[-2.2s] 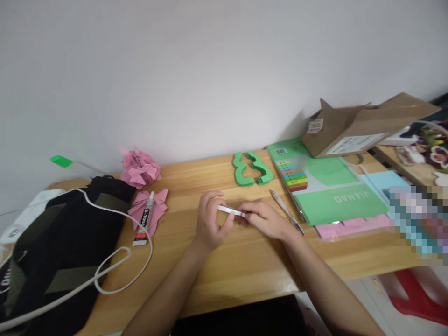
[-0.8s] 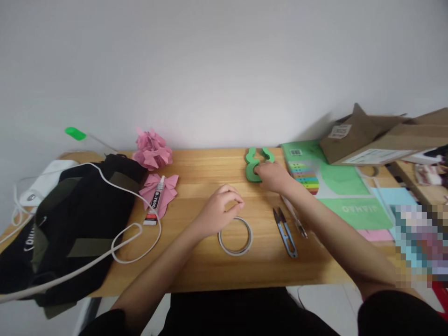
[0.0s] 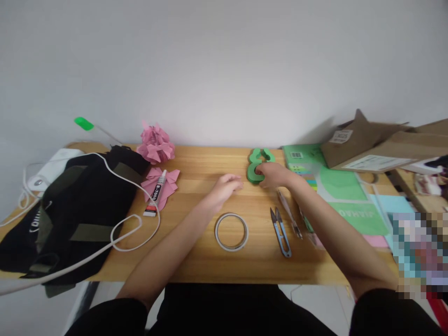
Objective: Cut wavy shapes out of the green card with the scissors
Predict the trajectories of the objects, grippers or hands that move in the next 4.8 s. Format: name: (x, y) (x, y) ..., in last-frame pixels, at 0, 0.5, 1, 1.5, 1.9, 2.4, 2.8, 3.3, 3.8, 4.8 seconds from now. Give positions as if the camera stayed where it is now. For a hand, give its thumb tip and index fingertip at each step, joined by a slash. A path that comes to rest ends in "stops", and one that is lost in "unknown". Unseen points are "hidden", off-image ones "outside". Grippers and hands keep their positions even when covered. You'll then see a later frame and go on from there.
stack of green wavy card cutouts: (253, 167) (254, 167) (254, 166) (249, 178) (235, 190) (220, 185) (219, 182) (220, 191) (222, 191) (226, 191)
left hand: (241, 183)/(243, 181) (246, 178)/(251, 178) (248, 179)/(250, 177) (251, 175)/(251, 173) (241, 196)/(240, 184) (230, 191)/(224, 181) (215, 190)/(212, 178) (203, 198)/(206, 188) (203, 199)/(208, 187) (205, 198)/(212, 192)
right hand: (263, 183)/(259, 180) (263, 183)/(259, 180) (261, 183)/(260, 183) (262, 190)/(253, 188) (243, 220)/(238, 203) (229, 212)/(230, 200) (240, 193)/(237, 190) (244, 194)/(242, 194) (244, 196)/(244, 192) (241, 197)/(240, 192)

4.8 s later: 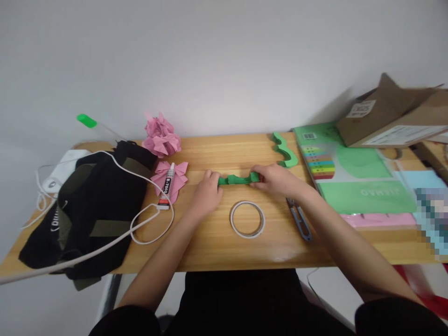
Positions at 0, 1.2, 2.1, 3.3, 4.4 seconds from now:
stack of green wavy card cutouts: (237, 179) (235, 183) (226, 175) hidden (193, 154)
left hand: (216, 187)/(223, 181) (214, 187)/(222, 176) (230, 168)/(221, 165) (179, 176)/(185, 170) (185, 174)/(190, 170)
right hand: (253, 184)/(252, 180) (257, 188)/(260, 190) (235, 194)/(240, 198) unknown

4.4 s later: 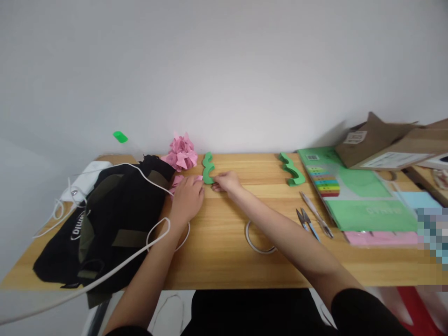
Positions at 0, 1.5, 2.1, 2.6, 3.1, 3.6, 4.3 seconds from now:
left hand: (202, 187)/(205, 183) (200, 181)/(201, 180) (196, 176)/(197, 174) (201, 180)/(202, 178) (202, 180)/(202, 180) (203, 182)/(204, 177) (206, 184)/(209, 182)

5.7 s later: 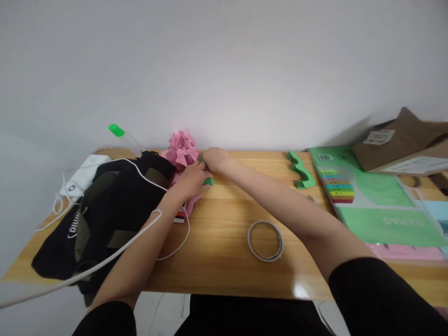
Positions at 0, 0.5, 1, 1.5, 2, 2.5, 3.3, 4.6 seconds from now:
left hand: (207, 184)/(211, 181) (230, 218)/(232, 211) (218, 159)/(216, 158) (215, 158)/(213, 153) (205, 156)/(210, 153) (206, 156)/(209, 154) (206, 157)/(208, 157) (260, 208)/(263, 208)

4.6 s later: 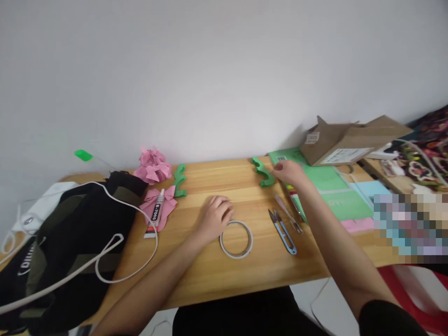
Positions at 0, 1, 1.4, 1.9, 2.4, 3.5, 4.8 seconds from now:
green wavy card cutout: hidden hidden hidden (262, 170) (250, 203) (228, 206) (228, 203)
left hand: (231, 210)/(234, 209) (230, 209)/(232, 211) (229, 209)/(232, 212) (229, 209)/(232, 211) (229, 205)/(232, 209) (225, 200)/(223, 206) (223, 198)/(224, 196)
right hand: (271, 172)/(274, 174) (264, 175)/(267, 177) (262, 176)/(267, 177) (267, 173)/(269, 173) (249, 207)/(250, 203) (234, 203)/(234, 207) (237, 206)/(233, 211)

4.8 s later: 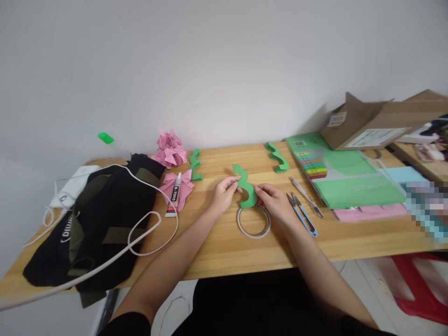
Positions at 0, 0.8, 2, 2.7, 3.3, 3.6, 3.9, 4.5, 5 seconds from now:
white tape roll: (253, 220) (268, 190) stops
green wavy card cutout: (246, 187) (245, 188) (248, 192) (250, 194) (245, 192) (244, 192) (243, 193) (233, 195) (231, 194)
green wavy card cutout: hidden hidden (251, 196) (252, 196) (259, 190) (266, 185) (265, 188) (249, 208) (247, 208)
left hand: (241, 181)/(241, 180) (239, 183)/(241, 180) (245, 189)/(246, 186) (245, 188)/(247, 187) (241, 186)/(241, 184) (242, 187)/(239, 185) (240, 187)/(236, 186) (227, 184)/(228, 183) (226, 174)/(229, 177)
right hand: (256, 188)/(251, 194) (282, 187)/(276, 181) (254, 197)/(252, 194) (254, 202)/(255, 197) (260, 194)/(262, 192) (271, 187)/(269, 186) (269, 187)/(268, 189) (258, 202)/(258, 209) (264, 200)/(263, 201)

